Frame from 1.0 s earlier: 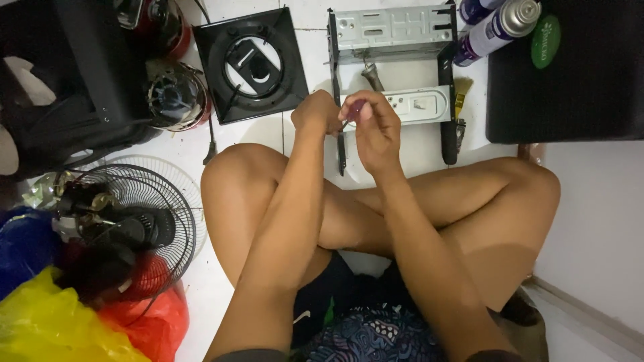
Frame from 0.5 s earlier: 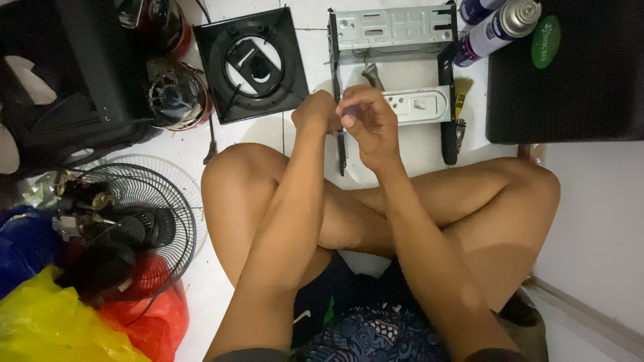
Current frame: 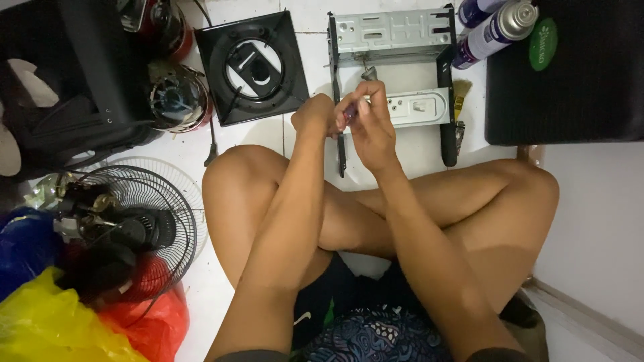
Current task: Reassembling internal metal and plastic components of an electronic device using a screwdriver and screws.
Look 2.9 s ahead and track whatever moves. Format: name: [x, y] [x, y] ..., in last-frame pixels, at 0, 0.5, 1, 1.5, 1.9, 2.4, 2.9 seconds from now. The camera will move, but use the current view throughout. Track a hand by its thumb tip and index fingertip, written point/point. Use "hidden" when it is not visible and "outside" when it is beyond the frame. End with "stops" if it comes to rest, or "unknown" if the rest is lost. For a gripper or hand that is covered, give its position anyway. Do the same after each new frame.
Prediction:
red-handled screwdriver: [349, 115] [354, 118] [355, 119] [361, 118] [366, 120] [376, 129] [385, 131]
right hand: [359, 104]/[356, 99] [369, 100]/[344, 100] [370, 107]/[349, 113] [385, 99]/[354, 114] [390, 107]/[380, 107] [404, 106]/[378, 126] [418, 104]/[390, 128]

